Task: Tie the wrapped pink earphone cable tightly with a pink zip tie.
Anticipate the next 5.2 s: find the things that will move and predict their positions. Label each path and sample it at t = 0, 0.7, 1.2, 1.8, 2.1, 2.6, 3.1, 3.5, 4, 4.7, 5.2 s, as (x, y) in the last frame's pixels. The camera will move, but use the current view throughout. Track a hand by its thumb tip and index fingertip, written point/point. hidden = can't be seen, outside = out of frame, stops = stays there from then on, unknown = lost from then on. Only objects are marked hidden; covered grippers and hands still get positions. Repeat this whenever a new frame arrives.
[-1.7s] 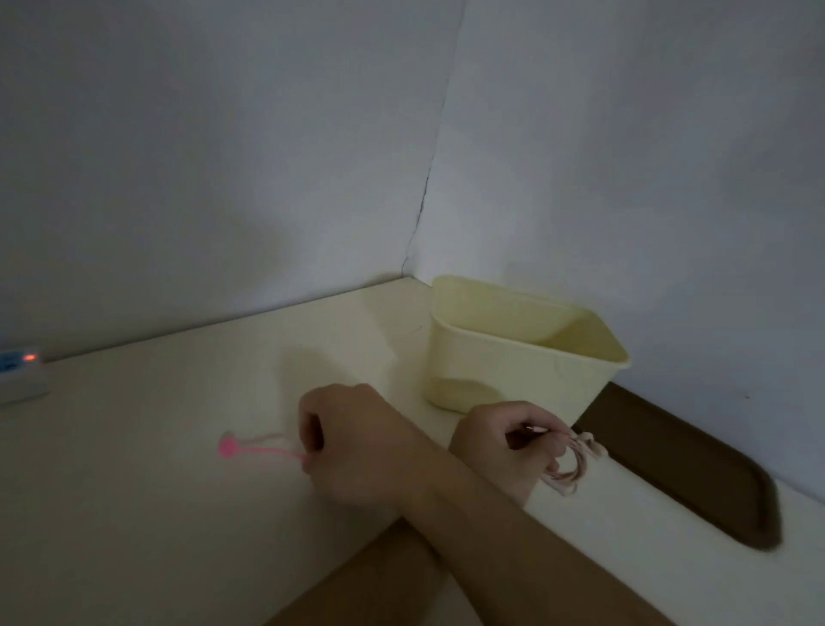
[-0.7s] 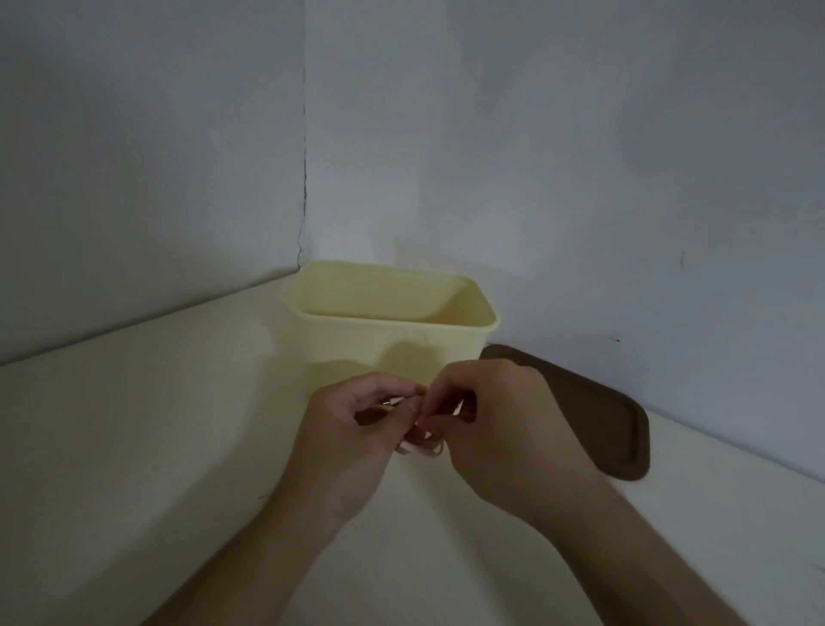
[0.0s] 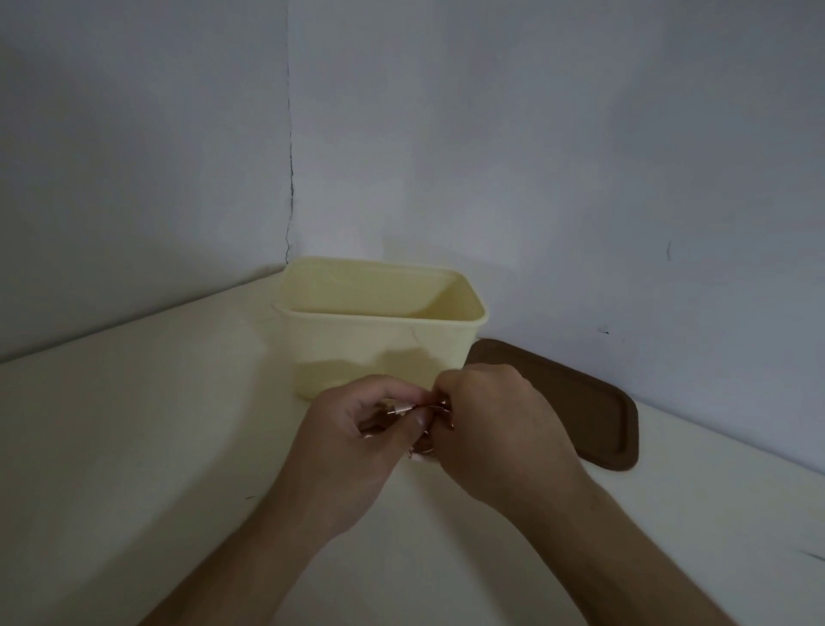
pink coiled earphones: (415, 427) (417, 428) (410, 423) (395, 422) (426, 441) (405, 412) (393, 409) (402, 404) (393, 414) (384, 426) (392, 431)
pink zip tie: hidden hidden hidden (431, 412) (439, 388) (409, 388) (398, 390) (399, 393) (394, 400) (389, 396) (397, 397)
left hand: (418, 414)/(432, 404) (415, 396)/(417, 411) (402, 399)/(415, 391) (389, 394)/(399, 384) (420, 413)/(433, 403) (397, 384)/(406, 378) (385, 380)/(395, 371) (388, 381)/(397, 375) (380, 382)/(390, 376) (391, 393)/(406, 388) (396, 394)/(412, 393)
right hand: (420, 411)/(438, 411) (426, 410)/(437, 406) (417, 415)/(418, 401) (437, 404)/(434, 416) (453, 377)/(445, 380) (411, 402)/(409, 408) (421, 415)/(384, 404) (407, 407)/(409, 392) (395, 406)/(397, 406) (422, 422)/(394, 411) (424, 415)/(409, 410)

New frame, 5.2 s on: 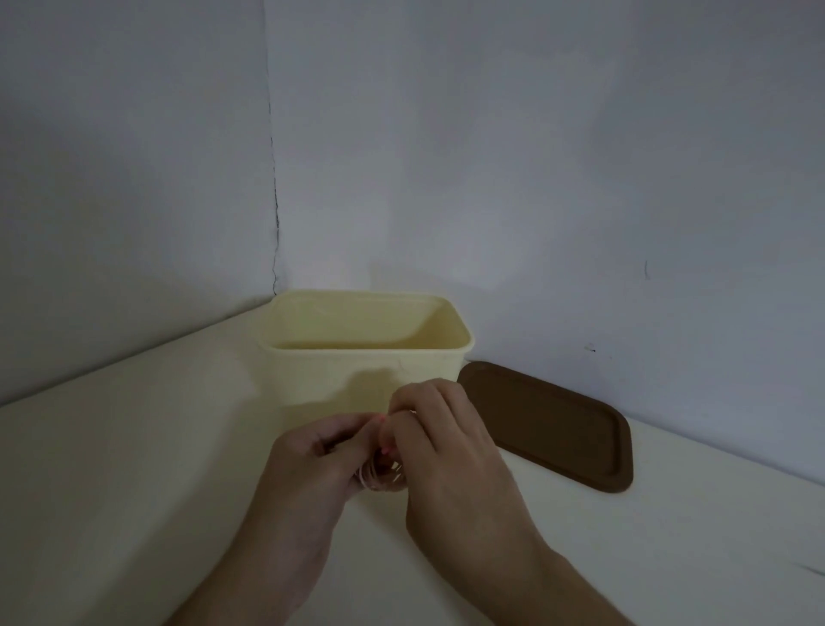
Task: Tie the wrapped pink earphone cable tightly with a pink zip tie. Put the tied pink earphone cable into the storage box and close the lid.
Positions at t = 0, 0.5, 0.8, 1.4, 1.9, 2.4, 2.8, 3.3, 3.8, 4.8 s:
pink coiled earphones: (380, 469) (387, 471) (383, 467) (378, 462) (388, 463) (398, 463) (388, 462) (406, 444) (458, 350) (338, 358)
pink zip tie: (384, 432) (386, 434) (393, 425) (391, 419) (396, 418) (405, 414) (396, 412) (416, 403) (491, 320) hidden
left hand: (383, 429)/(399, 427) (382, 427)/(395, 421) (380, 423)/(393, 413) (383, 420)/(381, 408) (380, 422)/(390, 401) (390, 424)/(399, 411) (384, 421)/(388, 405) (388, 424)/(391, 403) (347, 388)/(344, 394) (367, 412)/(361, 381)
right hand: (412, 450)/(397, 445) (411, 449)/(388, 451) (398, 428)/(390, 429) (396, 423)/(395, 439) (398, 416)/(405, 433) (410, 410)/(409, 418) (396, 427)/(400, 421) (418, 411)/(418, 417) (490, 317)/(489, 334) (527, 446)/(534, 446)

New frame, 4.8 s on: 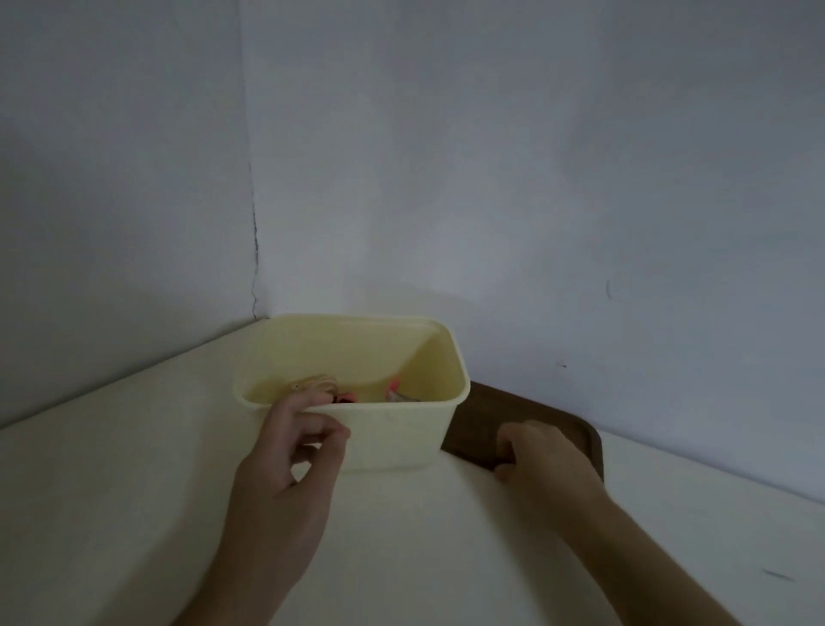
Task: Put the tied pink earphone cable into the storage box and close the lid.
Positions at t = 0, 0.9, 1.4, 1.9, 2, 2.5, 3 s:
pale yellow storage box: (355, 392) (340, 413) (394, 443) stops
brown box lid: (522, 432) (538, 416) (428, 361) (402, 400) stops
left hand: (342, 438)/(337, 408) (306, 434)/(297, 417) (342, 430)/(336, 418) (295, 392)/(309, 341) (289, 393)/(304, 339) (286, 408)/(305, 359) (323, 364)/(331, 335)
right hand: (503, 463)/(510, 463) (523, 439)/(517, 423) (474, 418)/(449, 398) (491, 381)/(483, 346) (485, 386)/(487, 349) (469, 383)/(483, 342) (475, 381)/(485, 344)

